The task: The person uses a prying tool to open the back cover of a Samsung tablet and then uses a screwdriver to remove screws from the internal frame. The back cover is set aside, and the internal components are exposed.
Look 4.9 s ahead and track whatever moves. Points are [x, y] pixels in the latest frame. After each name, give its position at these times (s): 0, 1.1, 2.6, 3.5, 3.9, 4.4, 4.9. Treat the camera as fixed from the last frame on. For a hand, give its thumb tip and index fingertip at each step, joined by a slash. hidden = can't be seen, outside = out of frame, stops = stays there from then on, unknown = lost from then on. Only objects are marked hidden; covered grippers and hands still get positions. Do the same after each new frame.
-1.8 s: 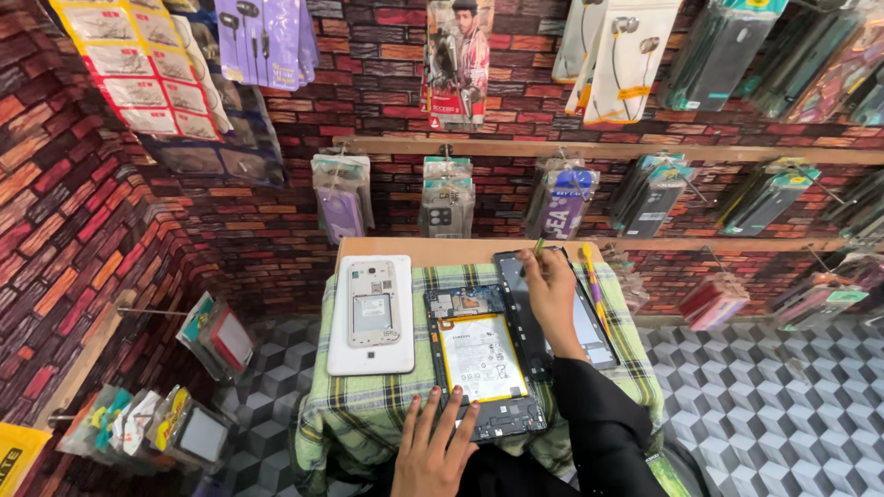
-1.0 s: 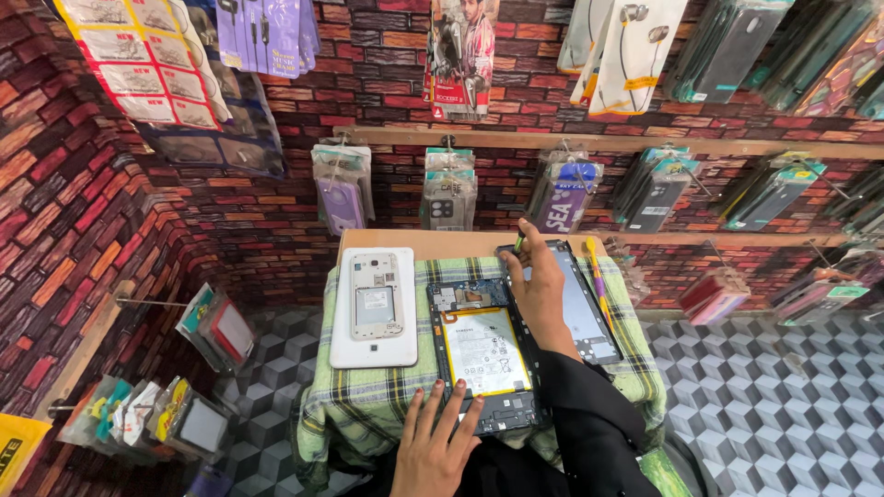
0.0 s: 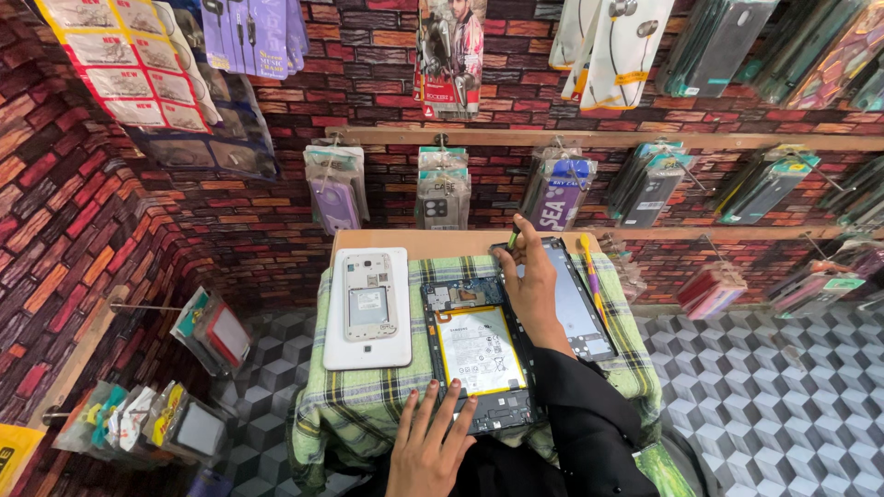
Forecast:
left hand: [474, 443]/[472, 402] [471, 444]/[458, 409] [470, 445]/[460, 409] [454, 431]/[459, 407] stops
right hand: [498, 252]/[518, 218] [499, 255]/[517, 224] [505, 253]/[529, 224] [515, 252]/[535, 223] [503, 257]/[524, 226] [519, 251]/[539, 219] [526, 247]/[548, 219]

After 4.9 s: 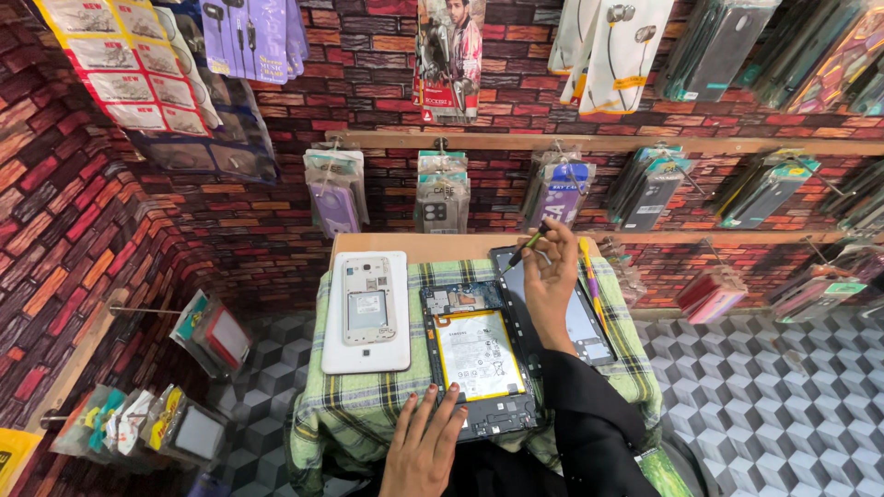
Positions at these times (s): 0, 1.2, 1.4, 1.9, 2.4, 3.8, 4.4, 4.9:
small black and green screwdriver: [528, 246] [499, 259] [498, 259] [500, 260] [498, 260] stops
right hand: [525, 250]/[547, 222] [491, 269]/[504, 235] [489, 271]/[502, 236] [490, 272]/[506, 239] [488, 272]/[503, 238] [489, 271]/[506, 238] [489, 275]/[503, 243] [483, 279]/[497, 243]

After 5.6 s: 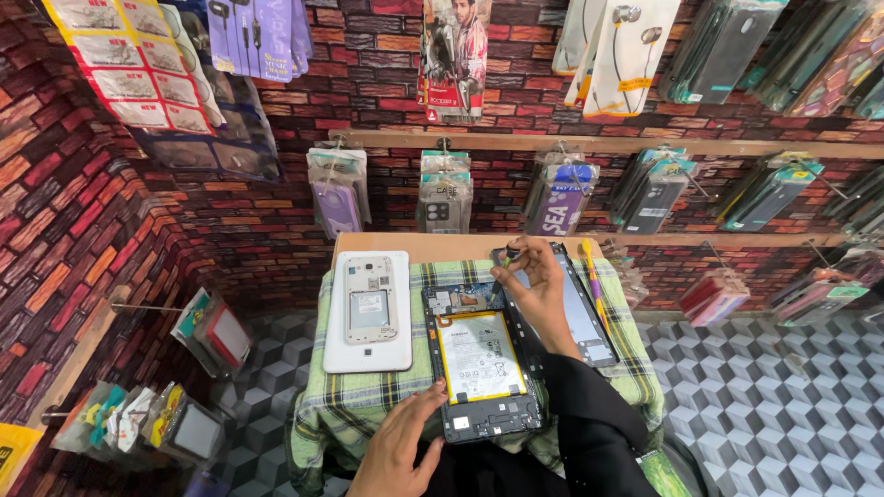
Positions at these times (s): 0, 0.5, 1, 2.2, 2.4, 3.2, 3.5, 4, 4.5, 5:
small black and green screwdriver: [503, 262] [498, 264] [499, 266] [503, 269] [505, 267] [505, 266] [506, 265] [504, 263] [518, 260] [532, 250]
right hand: [493, 273]/[511, 246] [494, 273]/[504, 243] [492, 277]/[507, 250] [501, 272]/[515, 247] [504, 270]/[515, 247] [498, 269]/[515, 243] [500, 267]/[518, 242] [496, 272]/[512, 243] [517, 261]/[531, 235] [518, 253]/[526, 247]

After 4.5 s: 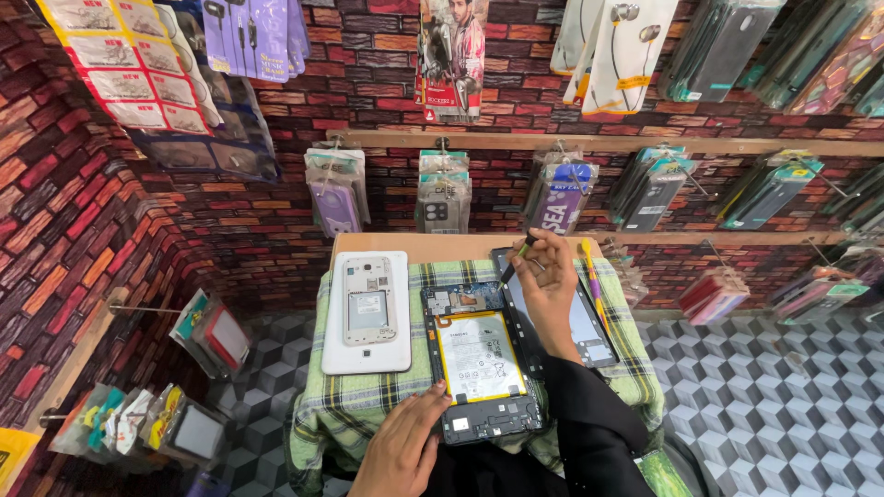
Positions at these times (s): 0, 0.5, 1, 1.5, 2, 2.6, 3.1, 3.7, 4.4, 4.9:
small black and green screwdriver: [517, 260] [530, 250] [552, 244] [503, 257] [493, 259] [490, 255] [485, 259] [487, 255] [485, 255] [480, 259]
right hand: [516, 260]/[529, 235] [516, 252]/[524, 247] [535, 250]/[537, 252] [486, 272]/[501, 242] [481, 272]/[509, 233] [478, 270]/[500, 230] [475, 273]/[490, 237] [475, 272]/[493, 231] [473, 273]/[493, 230] [476, 277]/[489, 241]

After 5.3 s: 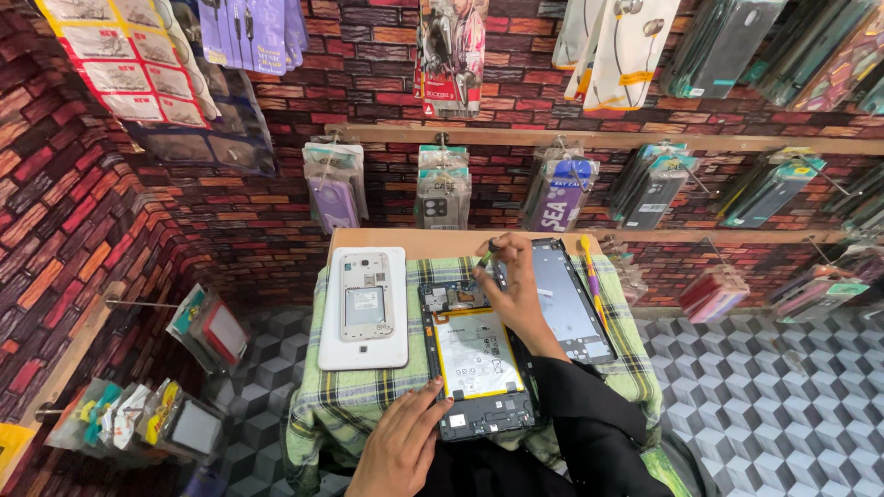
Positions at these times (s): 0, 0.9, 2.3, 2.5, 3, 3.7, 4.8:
left hand: [433, 436]/[445, 400] [433, 436]/[446, 400] [444, 446]/[449, 400] [450, 448]/[446, 400] stops
right hand: [477, 272]/[496, 248] [469, 271]/[491, 238] [478, 267]/[483, 230] [461, 264]/[482, 228] [465, 263]/[479, 229] [463, 269]/[485, 234] [476, 265]/[482, 227]

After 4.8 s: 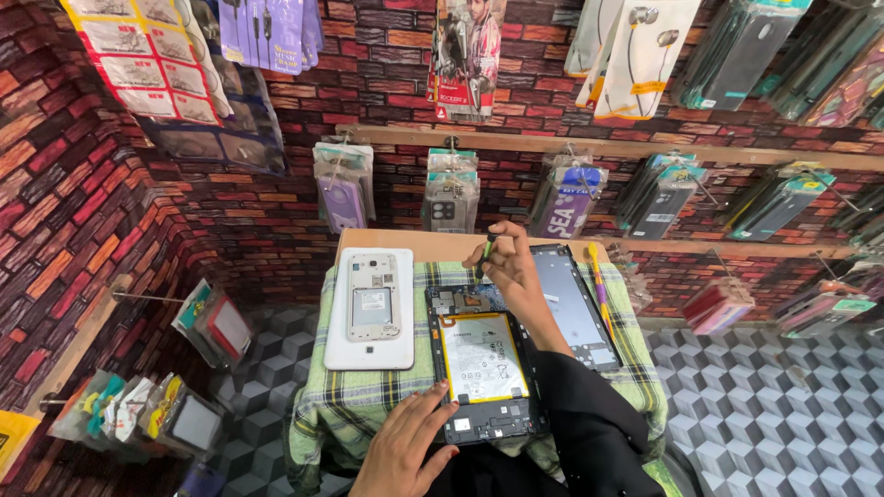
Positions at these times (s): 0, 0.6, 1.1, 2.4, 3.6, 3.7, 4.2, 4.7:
small black and green screwdriver: [483, 255] [485, 253] [490, 251] [486, 252] [489, 253] [490, 254] [493, 251] [503, 248]
left hand: [455, 449]/[451, 403] [454, 447]/[451, 403] [459, 286]/[468, 279] [456, 292]/[467, 281] [463, 290]/[471, 287] [462, 291]/[471, 289] [464, 292]/[470, 288] [474, 293]/[474, 292]
right hand: [484, 268]/[491, 230] [484, 266]/[492, 229] [476, 264]/[496, 229] [475, 266]/[492, 231] [488, 259]/[501, 229] [483, 255]/[502, 227] [485, 257]/[505, 225] [504, 250]/[526, 218]

